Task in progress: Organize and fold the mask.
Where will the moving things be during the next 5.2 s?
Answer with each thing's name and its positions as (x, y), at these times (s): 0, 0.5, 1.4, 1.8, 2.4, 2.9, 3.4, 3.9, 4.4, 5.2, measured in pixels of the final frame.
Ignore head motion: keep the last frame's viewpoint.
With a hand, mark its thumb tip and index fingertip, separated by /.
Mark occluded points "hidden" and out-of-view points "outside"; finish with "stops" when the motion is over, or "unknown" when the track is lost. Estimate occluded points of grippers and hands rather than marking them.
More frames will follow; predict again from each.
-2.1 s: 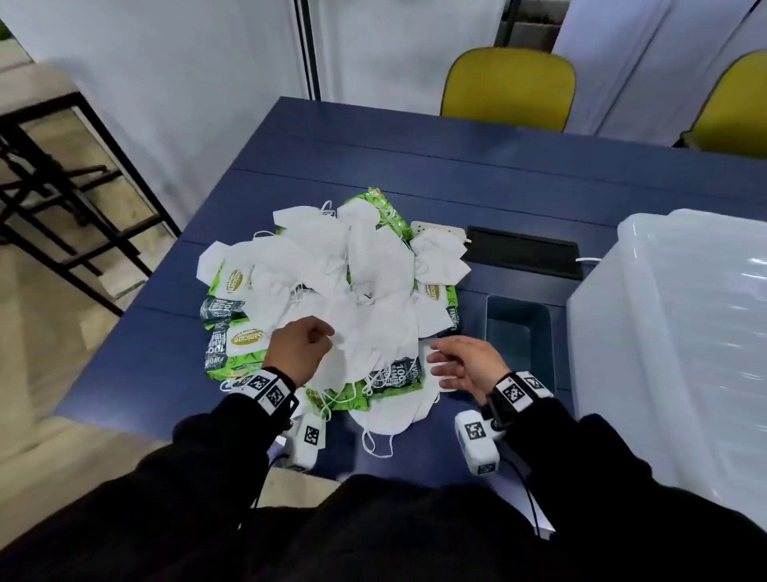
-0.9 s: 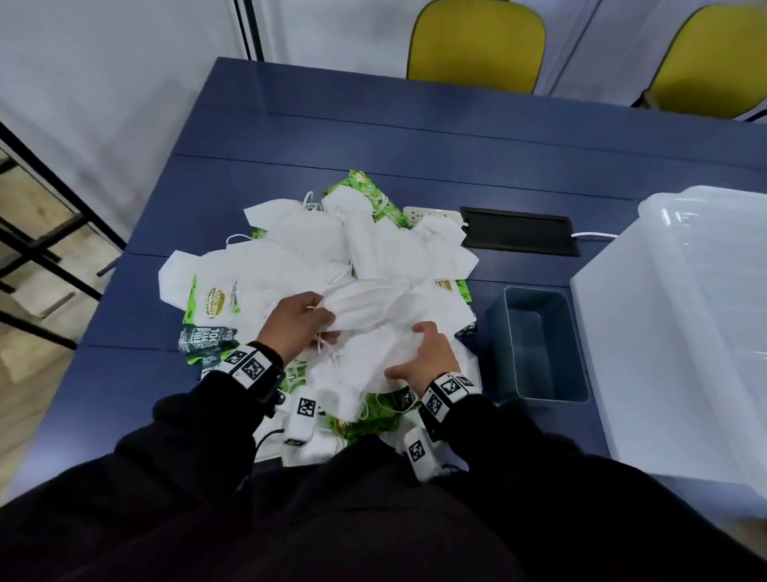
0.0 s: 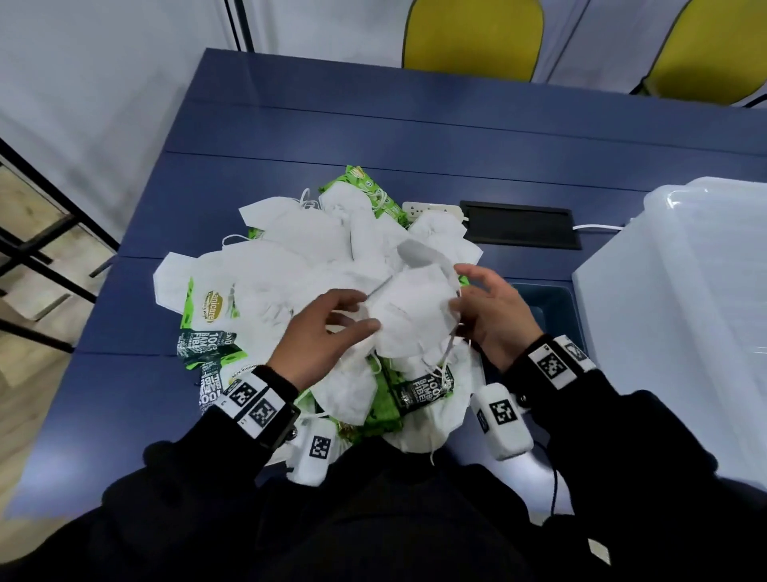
white folded mask bundle: (413, 307) (320, 303) (331, 335) (334, 320) (371, 341) (371, 349) (362, 323) (376, 326) (369, 333) (353, 320)
left hand: (378, 323)/(366, 298) (306, 280)/(304, 285) (317, 326)/(316, 326) (318, 303)/(324, 289) (367, 317)/(356, 327) (356, 335)/(362, 324) (338, 304)/(346, 285) (359, 335)/(366, 306) (373, 328)/(358, 298) (330, 317)/(320, 296)
right hand: (451, 305)/(452, 273) (463, 302)/(464, 292) (429, 359)/(429, 363) (449, 306)/(449, 315) (398, 332)/(388, 328) (409, 324)/(407, 332) (390, 343)/(377, 336) (411, 315)/(423, 274) (383, 341)/(388, 327) (415, 310)/(413, 315)

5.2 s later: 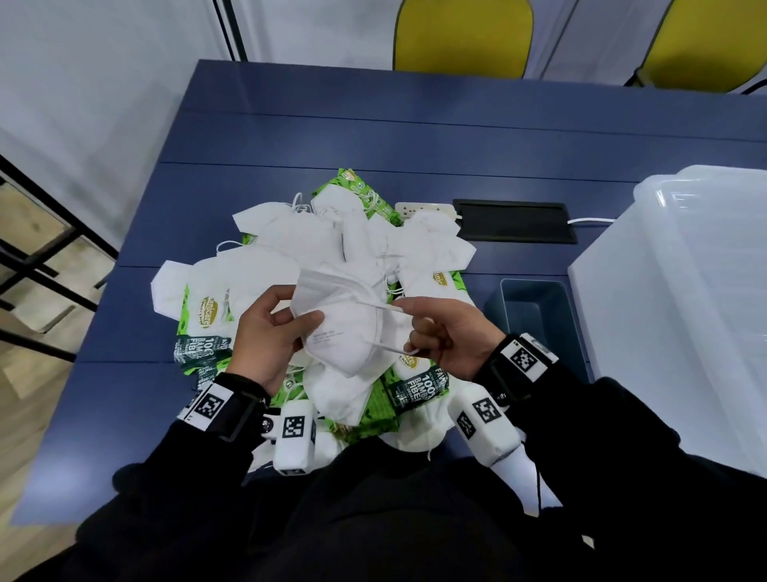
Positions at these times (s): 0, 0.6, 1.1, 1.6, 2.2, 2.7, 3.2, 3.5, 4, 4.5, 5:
white folded mask bundle: (342, 320) (370, 332) (418, 349) (420, 361) (399, 352) (390, 327) (372, 321) (365, 317) (377, 322) (359, 324) (358, 318)
left hand: (319, 319)/(308, 298) (349, 328)/(353, 284) (295, 354)/(300, 348) (298, 318)/(309, 310) (303, 311)/(311, 299) (385, 323)/(389, 314) (357, 316)/(345, 279) (319, 296)/(312, 300) (357, 314)/(346, 319) (330, 318)/(323, 298) (331, 328)/(325, 303)
right hand: (402, 309)/(400, 313) (367, 318)/(362, 311) (438, 337)/(429, 331) (434, 345)/(428, 342) (416, 339)/(407, 332) (402, 319)/(388, 311) (399, 310)/(387, 295) (412, 308)/(398, 300) (401, 304)/(381, 300) (385, 367)/(379, 364) (410, 307)/(414, 317)

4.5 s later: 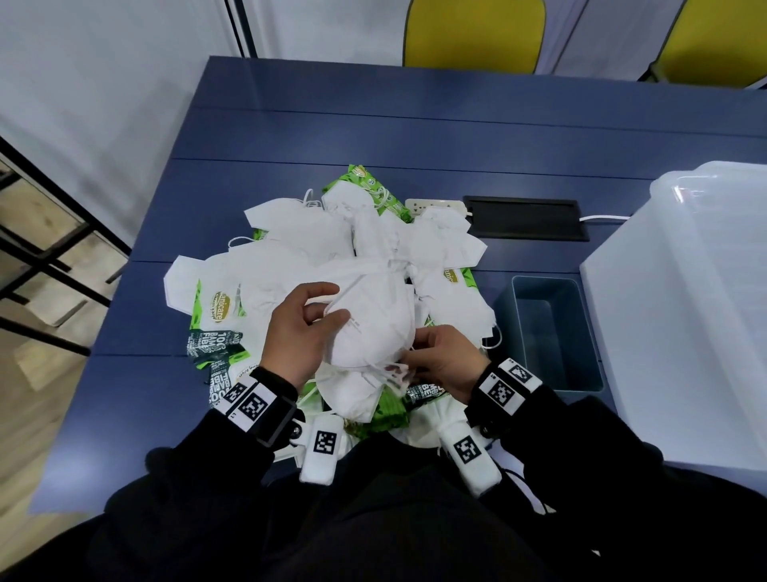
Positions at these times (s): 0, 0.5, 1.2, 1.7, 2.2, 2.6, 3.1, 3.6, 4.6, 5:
white folded mask bundle: (372, 319) (371, 314) (383, 325) (374, 312) (385, 315) (388, 317) (380, 319) (396, 305) (421, 329) (429, 315)
left hand: (343, 313)/(336, 293) (343, 323)/(337, 298) (371, 341)/(373, 277) (362, 332)/(353, 287) (354, 336)/(368, 299) (360, 329)/(365, 315) (352, 332)/(351, 318) (375, 326)/(381, 323) (420, 379)/(411, 323) (416, 352)/(409, 312)
right hand: (397, 363)/(391, 359) (423, 303)/(427, 312) (400, 345)/(402, 346) (411, 319)/(412, 301) (405, 327)/(397, 301) (382, 332)/(388, 298) (391, 330)/(390, 299) (429, 277)/(410, 272) (422, 315)/(424, 293) (433, 305)/(433, 289)

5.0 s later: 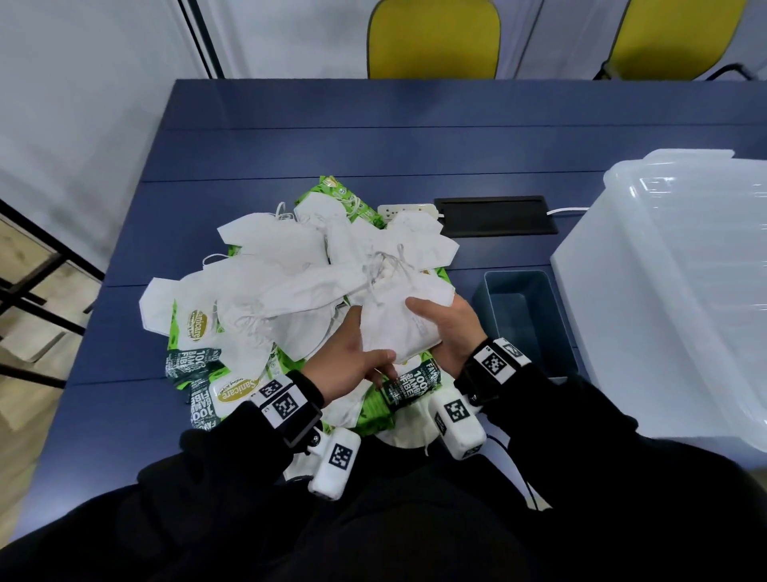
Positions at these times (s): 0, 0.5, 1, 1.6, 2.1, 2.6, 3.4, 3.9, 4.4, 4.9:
white folded mask bundle: (401, 314) (482, 325) (512, 322) (507, 342) (511, 271) (520, 311) (504, 316) (512, 314) (503, 307) (499, 308)
small dark blue bin: (526, 320) (526, 320) (526, 320) (526, 320) (525, 322) (532, 338) (549, 331) stops
left hand: (391, 352)/(383, 313) (464, 355)/(464, 318) (466, 335)/(472, 313) (475, 336)/(488, 324) (488, 283)/(482, 277) (499, 311)/(497, 304) (493, 313)/(491, 309) (490, 312)/(492, 304) (479, 306)/(479, 288) (475, 313)/(486, 289)
right hand: (404, 305)/(404, 289) (484, 330)/(481, 323) (523, 349)/(508, 337) (509, 374)/(506, 358) (499, 363)/(501, 345) (567, 377)/(530, 365) (527, 325)/(517, 308) (557, 307)/(560, 304) (540, 301)/(529, 275) (525, 308)/(510, 297)

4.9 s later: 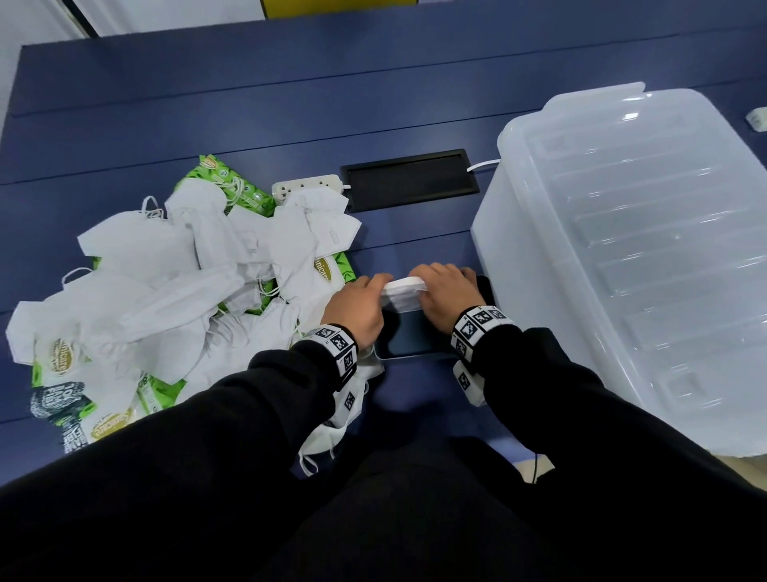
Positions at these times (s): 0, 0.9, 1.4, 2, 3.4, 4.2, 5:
white folded mask bundle: (404, 293) (396, 298) (390, 301) (401, 305) stops
white folded mask bundle: hidden hidden hidden (324, 420) (269, 359) (219, 347) (207, 368)
left hand: (374, 304)/(388, 274) (365, 305)/(364, 281) (292, 347)/(296, 344) (301, 403)/(324, 358) (169, 350)/(160, 351) (240, 358)/(213, 327) (190, 372)/(177, 331)
right hand: (428, 291)/(414, 279) (409, 285)/(401, 280) (380, 293)/(376, 285) (342, 402)/(341, 355) (288, 345)/(279, 345) (249, 335)/(224, 333) (235, 376)/(255, 384)

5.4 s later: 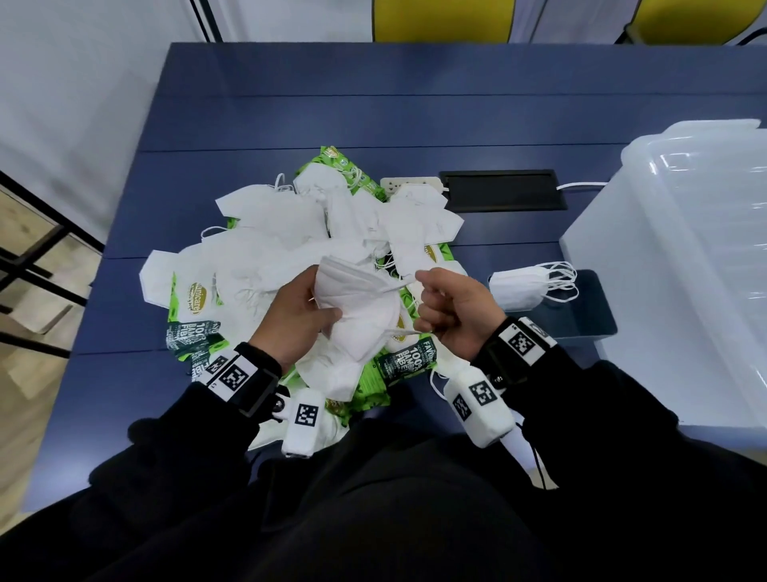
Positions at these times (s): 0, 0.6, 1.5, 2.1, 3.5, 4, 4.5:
white folded mask bundle: (357, 306) (356, 296) (357, 296) (367, 316) (385, 302) (402, 315) (404, 339)
left hand: (337, 317)/(345, 276) (339, 310)/(340, 278) (332, 289)/(331, 277) (344, 313)/(341, 301) (368, 296)/(377, 282) (392, 328)/(388, 296) (378, 337)/(390, 328)
right hand: (415, 280)/(441, 290) (380, 308)/(396, 318) (449, 363)/(448, 360) (453, 375)/(450, 329) (366, 329)/(368, 298) (400, 304)/(415, 257) (415, 319)/(415, 311)

